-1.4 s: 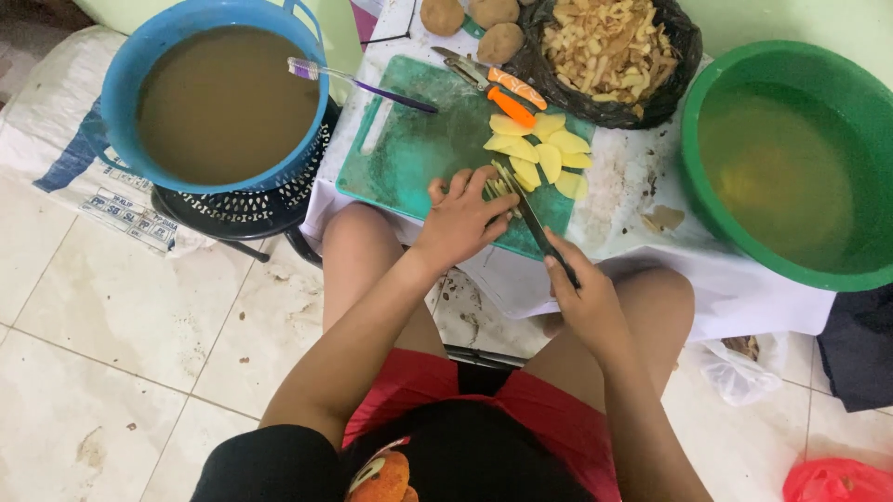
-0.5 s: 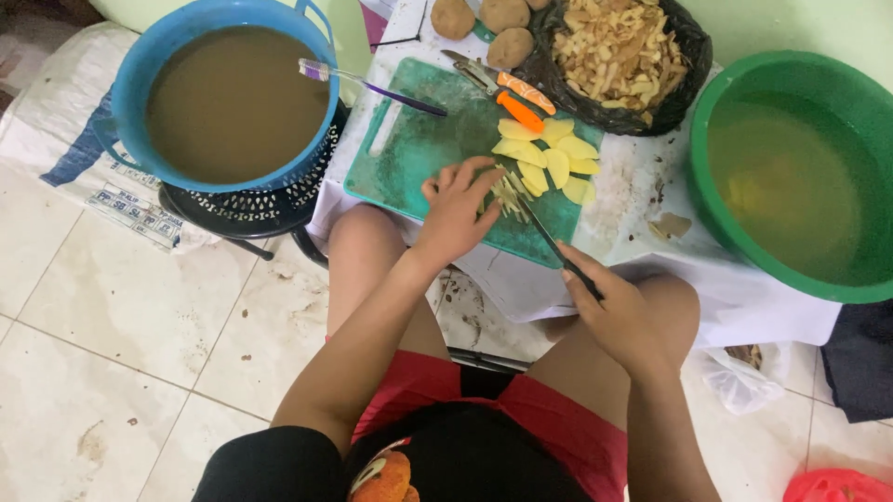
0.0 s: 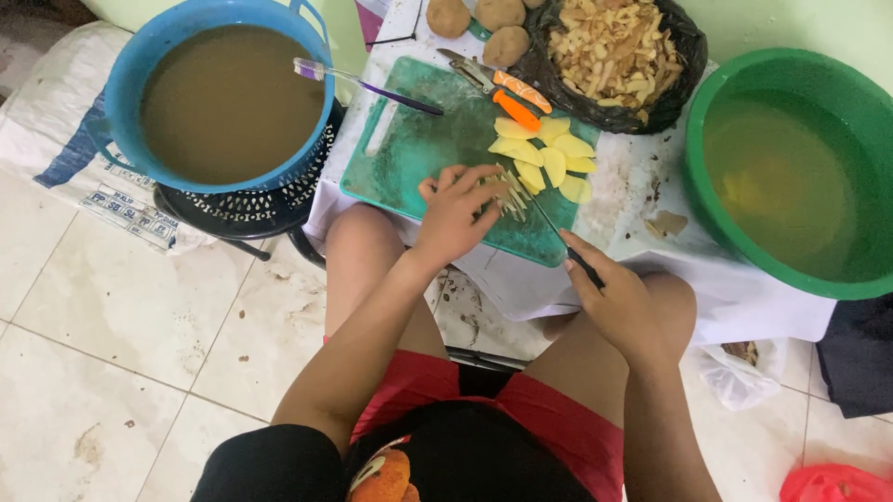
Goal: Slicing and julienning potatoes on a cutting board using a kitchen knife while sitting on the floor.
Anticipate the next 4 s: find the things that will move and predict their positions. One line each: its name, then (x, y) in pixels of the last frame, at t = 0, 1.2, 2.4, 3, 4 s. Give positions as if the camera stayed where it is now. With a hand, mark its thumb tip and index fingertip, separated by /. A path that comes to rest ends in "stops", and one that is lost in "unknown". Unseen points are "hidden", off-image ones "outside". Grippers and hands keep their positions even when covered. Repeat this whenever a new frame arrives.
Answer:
black-handled kitchen knife: (557, 233) (522, 230) (520, 245) (516, 232) (518, 233)
left hand: (501, 202)/(508, 191) (490, 207)/(482, 179) (487, 206)/(487, 198) stops
right hand: (571, 264)/(562, 238) (528, 252)/(521, 222) (533, 272)/(525, 243) (525, 258)/(515, 228) (527, 258)/(518, 229)

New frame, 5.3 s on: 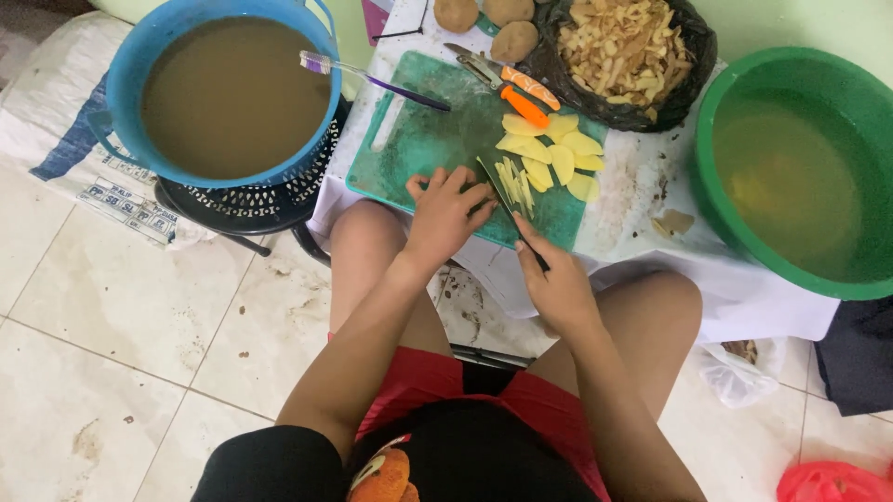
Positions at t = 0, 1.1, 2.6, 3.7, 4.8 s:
black-handled kitchen knife: (513, 218) (514, 220) (525, 230) stops
right hand: (524, 245)/(515, 215) (523, 251)/(516, 224) (532, 257)/(525, 229) stops

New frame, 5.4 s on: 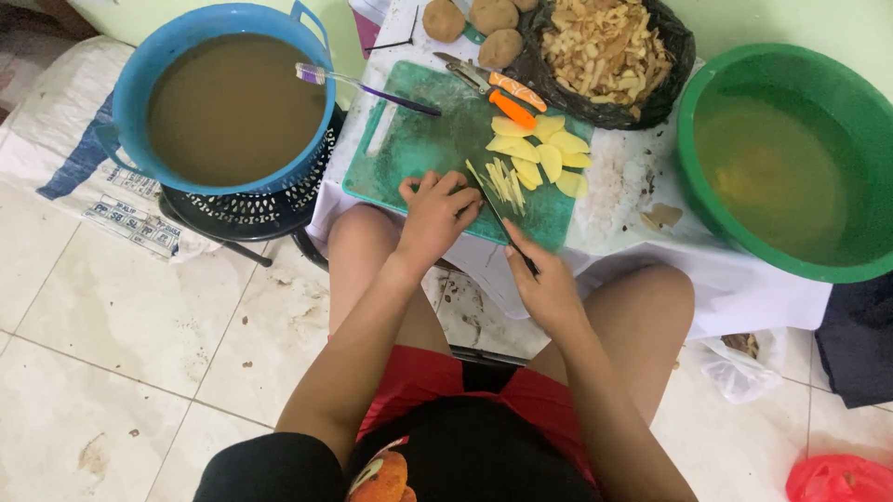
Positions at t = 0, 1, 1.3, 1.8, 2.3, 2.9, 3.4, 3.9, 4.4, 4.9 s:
black-handled kitchen knife: (505, 224) (506, 225) (527, 247) (530, 230) (537, 249) (594, 266) (567, 246) (551, 241) (692, 222) (757, 219)
bunch of julienned potato strips: (502, 185) (501, 185) (504, 185) (499, 183) (503, 186) (506, 192) (504, 190) (498, 186) (669, 130) (720, 182)
left hand: (478, 197)/(477, 200) (477, 196)/(475, 200) (477, 199)/(471, 190) (480, 200)/(476, 180) (514, 239)/(514, 202) (489, 212)/(480, 198) (485, 206)/(491, 195) (480, 207)/(495, 193) (479, 199)/(482, 182) (483, 202)/(477, 179)
right hand: (512, 251)/(506, 223) (517, 249)/(508, 222) (534, 272)/(525, 245) (537, 256)/(531, 231) (543, 273)/(535, 250) (619, 272)/(605, 254) (584, 250)/(570, 256) (564, 240)/(564, 260) (721, 240)/(690, 244) (764, 242)/(771, 240)

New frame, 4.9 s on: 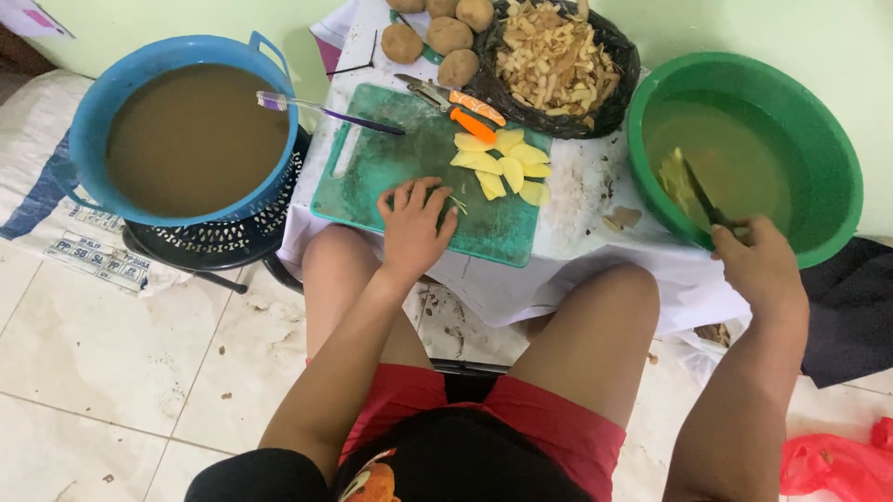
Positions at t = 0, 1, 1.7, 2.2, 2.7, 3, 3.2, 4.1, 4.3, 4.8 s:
black-handled kitchen knife: (712, 212) (750, 220) (531, 267) (509, 263) (676, 216) (708, 208) (721, 210) (619, 207) (566, 229) (507, 233)
stray thin potato strip: (458, 204) (458, 204) (463, 214) (462, 211) (651, 137) hidden hidden hidden hidden hidden
oval yellow potato slice: (512, 173) (512, 173) (512, 173) (512, 173) (512, 173) (512, 173) (512, 173) (509, 171) (483, 153) (435, 210)
left hand: (453, 211)/(447, 189) (451, 216)/(449, 211) (452, 213)/(453, 214) (456, 209)/(458, 210) (466, 203)/(468, 193) (465, 205)/(469, 195) (463, 205)/(468, 196) (501, 163)/(504, 167) (483, 152)/(485, 154) (429, 211)/(433, 218)
right hand: (720, 233)/(727, 231) (769, 244)/(761, 240) (560, 279)/(549, 278) (534, 274)/(522, 274) (700, 247)/(697, 226) (724, 236)/(734, 217) (736, 240)/(747, 220) (641, 236)/(634, 223) (583, 254)/(580, 237) (515, 257)/(520, 241)

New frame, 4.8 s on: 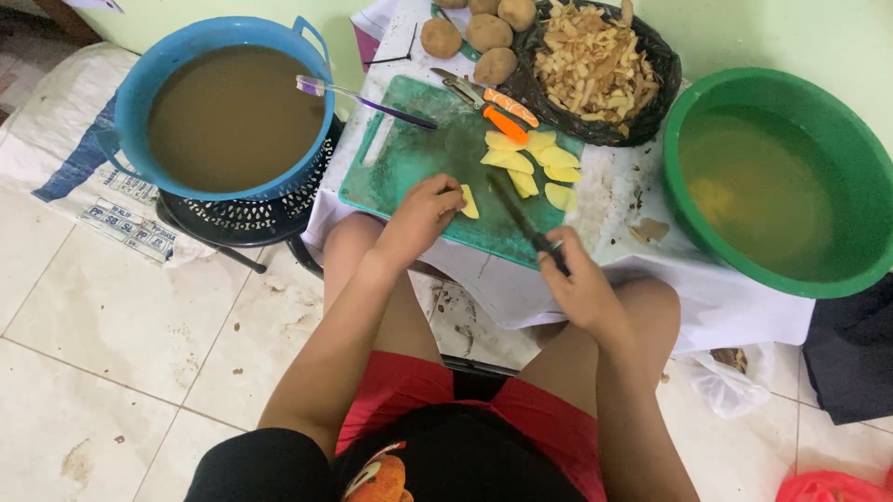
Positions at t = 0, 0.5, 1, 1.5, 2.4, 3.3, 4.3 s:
black-handled kitchen knife: (533, 233) (519, 218) (502, 218) (493, 210) (505, 229) stops
left hand: (457, 205)/(460, 211) (476, 214)/(482, 204) (485, 213)/(485, 198) stops
right hand: (540, 257)/(545, 241) (528, 245)/(527, 223) (510, 241)/(510, 208) (501, 247)/(497, 214) (515, 252)/(510, 225) (517, 256)/(514, 226) (519, 267)/(513, 241)

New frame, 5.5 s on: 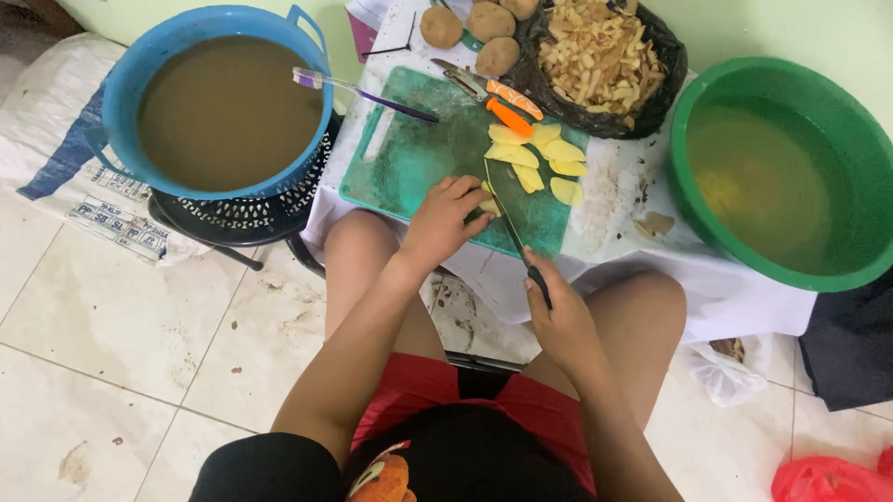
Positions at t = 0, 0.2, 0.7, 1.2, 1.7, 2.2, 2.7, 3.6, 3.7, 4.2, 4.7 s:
black-handled kitchen knife: (519, 241) (515, 231) (507, 218) (517, 233) (511, 230) (515, 245) (513, 227) (520, 232) (515, 232) (509, 226) (513, 234)
right hand: (532, 278)/(526, 250) (524, 260)/(520, 230) (515, 245)/(508, 218) (528, 262)/(522, 235) (517, 258)/(513, 231) (526, 281)/(520, 250) (521, 256)/(516, 225) (529, 263)/(523, 235) (524, 261)/(519, 233) (516, 258)/(511, 227) (520, 264)/(516, 233)

